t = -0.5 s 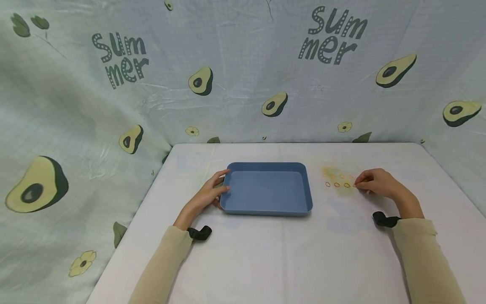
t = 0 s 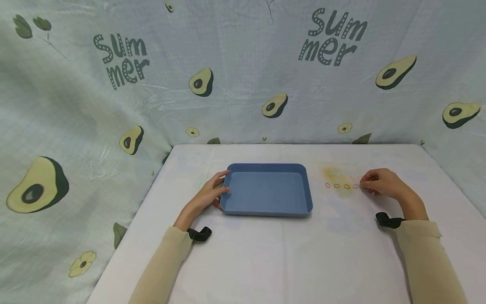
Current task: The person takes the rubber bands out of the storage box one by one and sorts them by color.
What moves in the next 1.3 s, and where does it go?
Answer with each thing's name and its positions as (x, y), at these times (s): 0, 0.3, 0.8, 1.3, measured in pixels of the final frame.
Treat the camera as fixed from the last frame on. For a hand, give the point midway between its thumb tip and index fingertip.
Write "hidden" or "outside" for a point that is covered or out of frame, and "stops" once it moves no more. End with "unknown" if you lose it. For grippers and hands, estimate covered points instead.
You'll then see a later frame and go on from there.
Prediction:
right hand: (358, 184) (355, 181) (350, 178) (351, 177)

